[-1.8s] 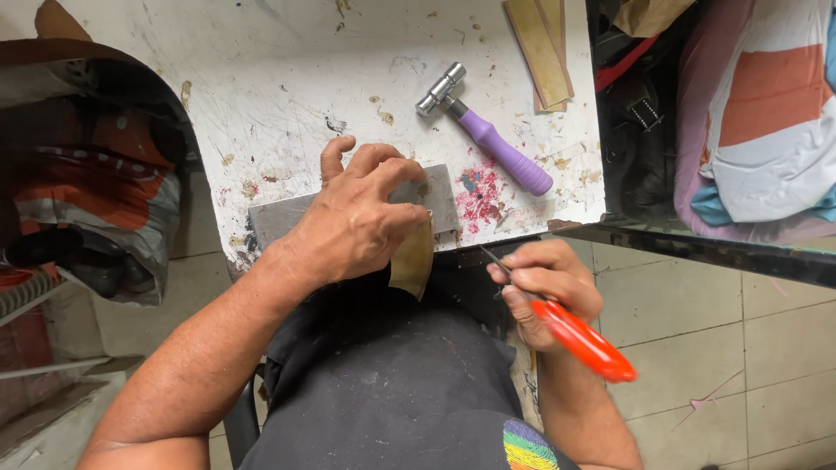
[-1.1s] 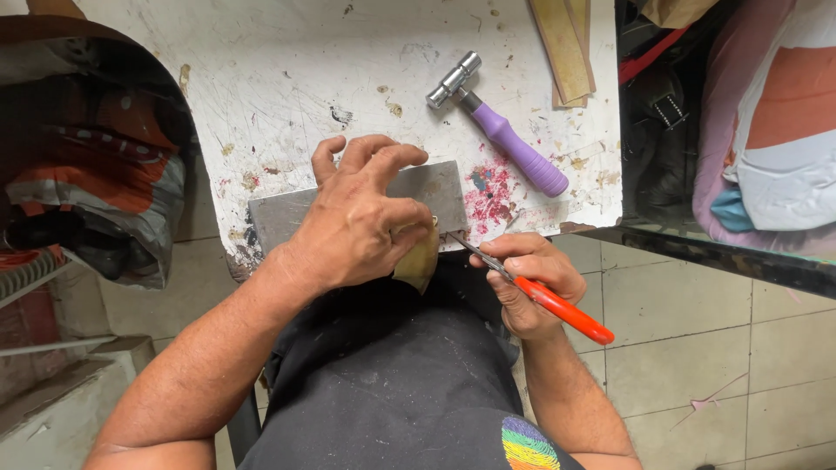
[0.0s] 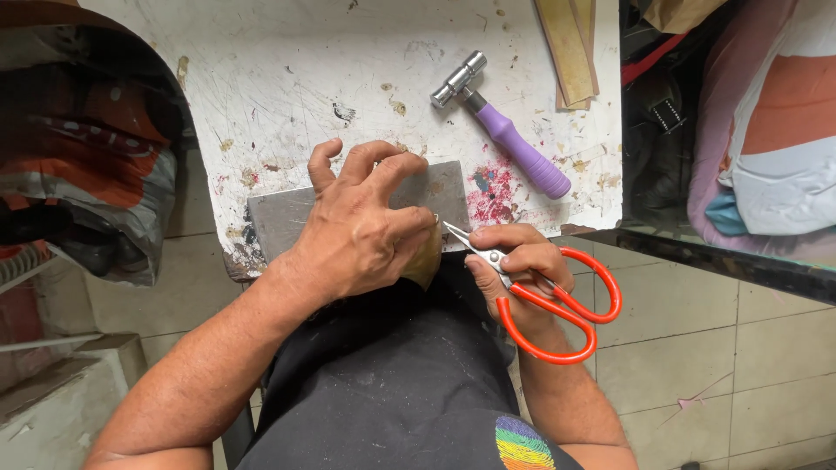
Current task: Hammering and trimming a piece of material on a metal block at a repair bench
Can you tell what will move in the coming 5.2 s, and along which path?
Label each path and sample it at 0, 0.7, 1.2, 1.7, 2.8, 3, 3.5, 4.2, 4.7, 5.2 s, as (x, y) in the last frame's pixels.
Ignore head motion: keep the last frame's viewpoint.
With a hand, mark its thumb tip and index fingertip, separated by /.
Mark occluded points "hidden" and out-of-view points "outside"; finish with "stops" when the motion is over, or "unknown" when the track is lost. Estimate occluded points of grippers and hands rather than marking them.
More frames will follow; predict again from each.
red-handled scissors: (537, 290) (531, 283) (541, 276) (544, 272) (546, 267) stops
left hand: (422, 231)/(423, 233) (428, 220)/(430, 213) (424, 223)/(433, 227) (420, 221)/(434, 228) (423, 219)/(430, 227) (417, 218)/(429, 226) (420, 217)/(428, 226) (417, 220)/(421, 230) (430, 217)/(432, 213) (420, 224)/(428, 233)
right hand: (473, 259)/(510, 268) (467, 255)/(503, 263) (475, 251)/(511, 257) (474, 250)/(511, 252) (475, 249)/(511, 251) (476, 244)/(513, 245) (471, 251)/(506, 251) stops

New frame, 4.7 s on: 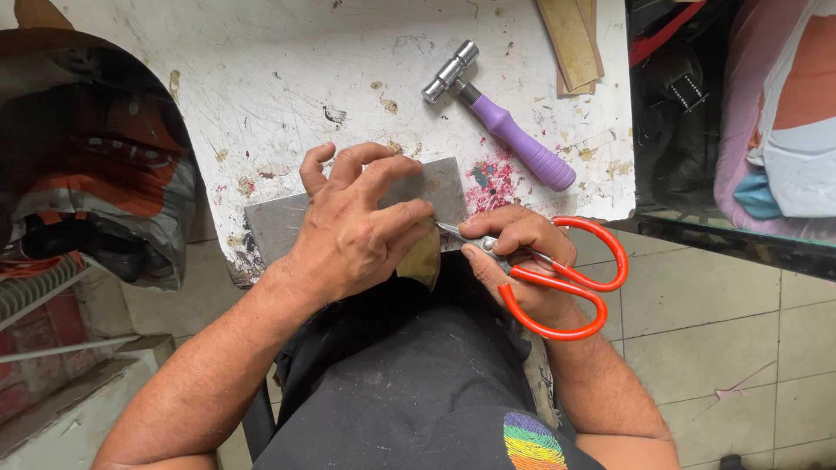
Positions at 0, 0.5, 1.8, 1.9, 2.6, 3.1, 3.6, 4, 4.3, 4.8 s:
left hand: (425, 218)/(426, 213) (415, 225)/(423, 234) (414, 225)/(427, 225) (418, 221)/(429, 217) (418, 221)/(433, 211) (422, 224)/(422, 227) (412, 224)/(420, 232) (408, 223)/(417, 234) (410, 226)/(421, 228) (407, 233)/(418, 231)

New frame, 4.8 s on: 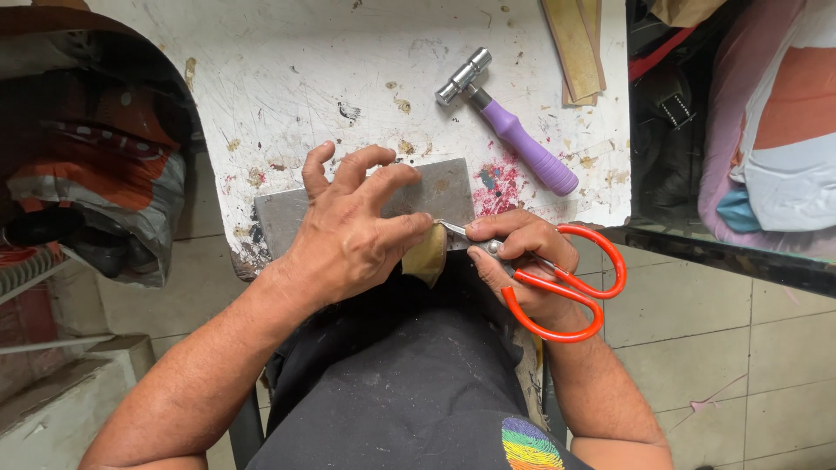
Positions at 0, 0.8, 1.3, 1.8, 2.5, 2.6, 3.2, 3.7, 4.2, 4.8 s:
red-handled scissors: (541, 269) (317, 50) stops
purple-handled hammer: (506, 124) (545, 157) (572, 179) (507, 248) (501, 242) (492, 243) (497, 240) (498, 243) (486, 246) (480, 243)
left hand: (417, 228)/(428, 227) (402, 233)/(415, 229) (422, 214)/(422, 210) (417, 211)/(426, 208) (418, 211)/(425, 207) (427, 212)/(423, 207) (411, 224)/(413, 218) (408, 229)/(405, 222) (411, 232)/(402, 223) (413, 235)/(400, 223)
right hand: (471, 252)/(506, 256) (348, 95)/(359, 30) (570, 208)/(560, 177) (520, 278)/(515, 241) (518, 270)/(510, 237) (516, 273)/(510, 240) (517, 270)/(507, 236) (513, 267)/(499, 236) (508, 273)/(496, 242) (505, 270)/(487, 240)

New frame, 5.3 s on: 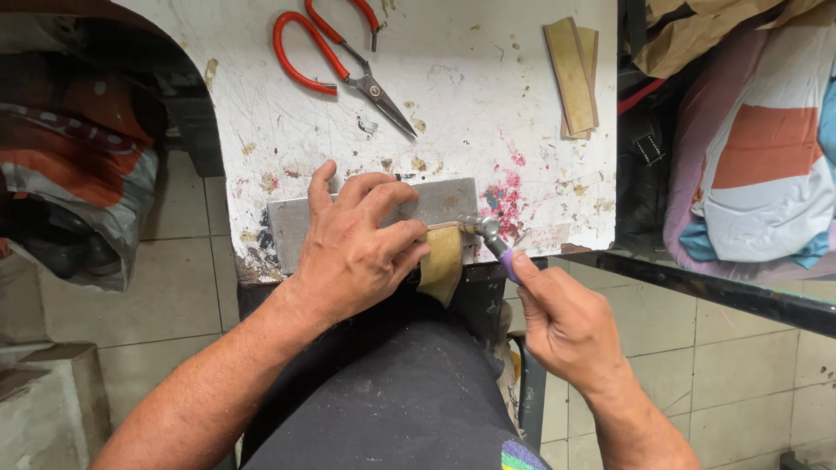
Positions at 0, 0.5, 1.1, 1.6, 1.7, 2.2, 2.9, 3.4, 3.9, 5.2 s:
red-handled scissors: (347, 65) (347, 65) (347, 65) (347, 65) (347, 65) (347, 65) (410, 103) (655, 282) (571, 289) (588, 271)
purple-handled hammer: (508, 261) (483, 259) (505, 243) (548, 183) stops
tan strip of material: (441, 264) (440, 262) (436, 265) (409, 268) (401, 275) (415, 237) (357, 236) (380, 232) (388, 234) (390, 236)
left hand: (427, 245)/(416, 234) (431, 246)/(411, 234) (429, 251)/(408, 223) (442, 243)/(426, 179) (442, 238)/(420, 182) (414, 239)/(404, 241) (419, 232)/(417, 236) (451, 215)/(446, 217) (462, 229)/(469, 216) (456, 234)/(467, 221)
right hand: (524, 286)/(519, 255) (500, 283)/(487, 256) (521, 268)/(510, 240) (481, 240)/(479, 230) (453, 245)/(453, 236) (459, 227)/(463, 210) (447, 149)/(431, 103) (563, 284)/(591, 275) (509, 268)/(526, 255) (515, 246)/(542, 248)

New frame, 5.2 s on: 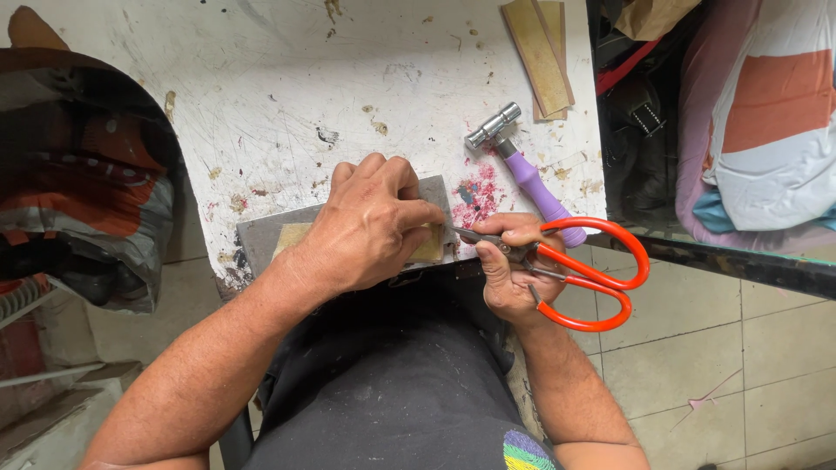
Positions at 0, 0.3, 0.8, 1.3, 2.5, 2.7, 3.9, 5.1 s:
red-handled scissors: (555, 265) (542, 258) (540, 257) (539, 258) (544, 249) (543, 248) (539, 246) (537, 243)
right hand: (485, 244)/(513, 242) (475, 238)/(502, 238) (471, 239)/(497, 239) (471, 238)/(496, 238) (475, 235)/(502, 233) (474, 234)/(501, 234) (471, 234)/(495, 233) (467, 232)/(491, 230)

